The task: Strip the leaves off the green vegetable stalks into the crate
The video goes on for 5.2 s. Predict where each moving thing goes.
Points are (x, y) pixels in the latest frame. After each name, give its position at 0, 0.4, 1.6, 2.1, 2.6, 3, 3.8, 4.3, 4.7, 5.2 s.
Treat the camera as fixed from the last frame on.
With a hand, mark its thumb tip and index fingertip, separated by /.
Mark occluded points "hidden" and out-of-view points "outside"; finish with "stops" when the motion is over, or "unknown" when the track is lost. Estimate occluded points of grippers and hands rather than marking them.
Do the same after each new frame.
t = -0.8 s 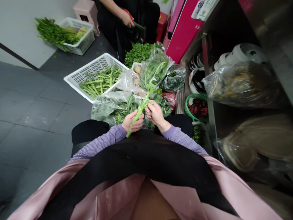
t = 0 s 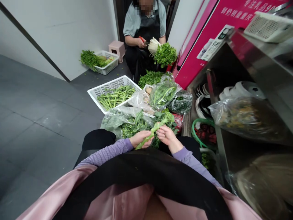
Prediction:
green vegetable stalk with floret: (155, 130) (176, 149) (142, 125) (119, 103) hidden hidden hidden hidden hidden hidden
thick leafy green vegetable stalk: hidden hidden hidden hidden hidden hidden (134, 135) (123, 131) (107, 118) (131, 125)
red-handled scissors: (143, 41) (143, 41) (143, 41) (143, 41) (143, 41) (143, 41) (143, 41) (143, 41) (143, 41) (184, 119)
left hand: (153, 132)/(152, 140) (158, 148)/(157, 150) (144, 126)/(143, 131) (123, 101)/(124, 102) unknown
right hand: (159, 127)/(160, 126) (151, 137)/(154, 137) unknown

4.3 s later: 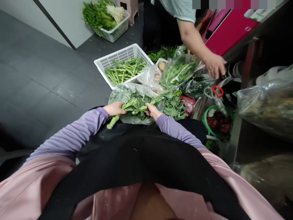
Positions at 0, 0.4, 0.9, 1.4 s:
thick leafy green vegetable stalk: (128, 108) (111, 91) (137, 102) (140, 97)
red-handled scissors: (218, 95) (218, 95) (192, 107) (186, 106)
left hand: (125, 113)/(127, 109) (119, 102)/(120, 96) (139, 108)/(141, 107) (141, 101)/(142, 100)
right hand: (145, 104)/(145, 107) (145, 106)/(149, 109) (198, 107)/(195, 107) (183, 107)/(182, 107)

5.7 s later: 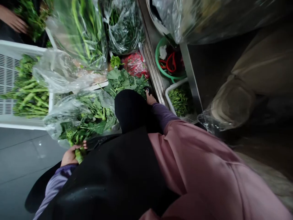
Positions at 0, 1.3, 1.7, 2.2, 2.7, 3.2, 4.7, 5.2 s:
thick leafy green vegetable stalk: (76, 144) hidden (75, 137) (61, 154) (69, 151) (39, 157) (58, 146) (65, 144)
leafy green vegetable stalk: hidden hidden hidden (78, 152) (82, 142) (87, 130) (38, 132) (59, 127)

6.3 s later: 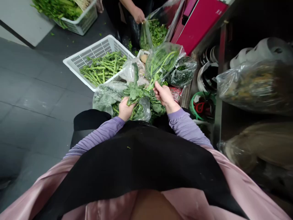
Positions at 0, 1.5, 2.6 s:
thick leafy green vegetable stalk: (131, 97) (131, 98) (134, 106)
leafy green vegetable stalk: (140, 98) (140, 98) (147, 102)
left hand: (136, 102)/(134, 101) (135, 105)/(135, 103) (142, 106)/(142, 109)
right hand: (154, 82)/(153, 88) (153, 87)/(157, 91) (147, 98)/(149, 98)

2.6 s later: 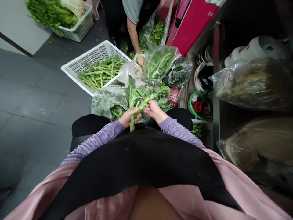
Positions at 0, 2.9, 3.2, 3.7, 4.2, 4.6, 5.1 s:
thick leafy green vegetable stalk: (132, 109) (137, 102) (141, 104) (133, 105) (136, 102) (139, 104) (139, 104)
left hand: (140, 108)/(140, 111) (136, 103)/(138, 103) (140, 106)/(142, 108) (134, 100)/(135, 105) (136, 101)/(138, 105) (138, 104)/(140, 108) (139, 104)/(141, 109)
right hand: (145, 100)/(147, 100) (145, 107)/(144, 106) (145, 97)/(146, 101) (138, 110)/(139, 111) unknown

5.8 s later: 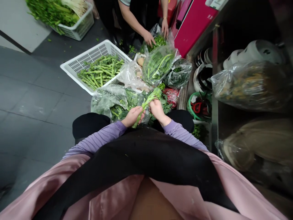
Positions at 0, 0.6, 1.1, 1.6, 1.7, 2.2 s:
left hand: (143, 106)/(143, 111) (145, 108)/(143, 112) (145, 112)/(142, 111) (142, 111)/(138, 106) (141, 110)/(138, 106) (143, 111)/(140, 108)
right hand: (147, 104)/(149, 105) (146, 100)/(150, 105) (150, 100)/(152, 104) (148, 103)/(147, 106) (148, 101)/(148, 104) (153, 98)/(154, 99)

